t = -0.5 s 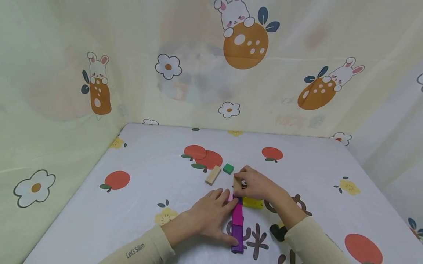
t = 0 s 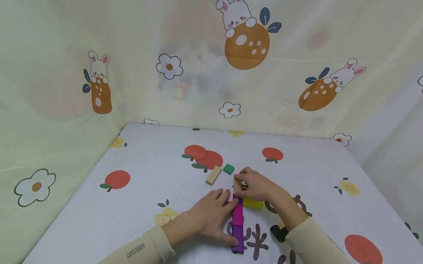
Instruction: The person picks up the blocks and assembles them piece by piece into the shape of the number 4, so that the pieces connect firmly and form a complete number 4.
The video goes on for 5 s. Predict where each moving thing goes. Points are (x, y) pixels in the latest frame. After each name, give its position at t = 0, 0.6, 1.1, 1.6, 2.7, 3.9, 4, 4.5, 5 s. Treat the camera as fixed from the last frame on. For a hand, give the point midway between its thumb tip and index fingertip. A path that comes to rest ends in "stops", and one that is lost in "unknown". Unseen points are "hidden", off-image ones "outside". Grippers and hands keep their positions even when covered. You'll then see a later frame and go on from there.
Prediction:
light green block: hidden hidden hidden hidden (203, 204) (204, 198) (205, 196) (208, 194) (209, 194)
right hand: (240, 184) (244, 191) (243, 203) (240, 209) (239, 209) unknown

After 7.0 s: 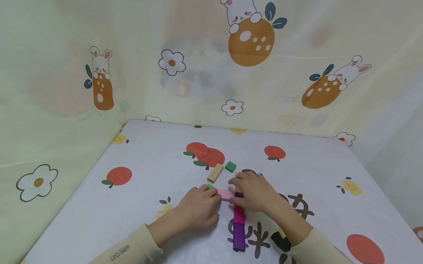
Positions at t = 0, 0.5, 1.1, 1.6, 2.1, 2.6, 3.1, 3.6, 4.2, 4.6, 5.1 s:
right hand: (236, 190) (227, 171) (221, 173) (221, 174) (223, 175) (223, 179) (223, 179) (227, 171) (235, 169) (236, 168) (234, 164)

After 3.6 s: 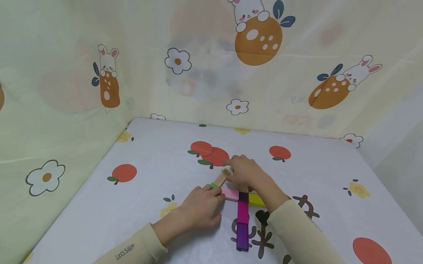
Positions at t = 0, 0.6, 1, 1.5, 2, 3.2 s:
right hand: (231, 171) (239, 169) (240, 168) (238, 164) (235, 165) unknown

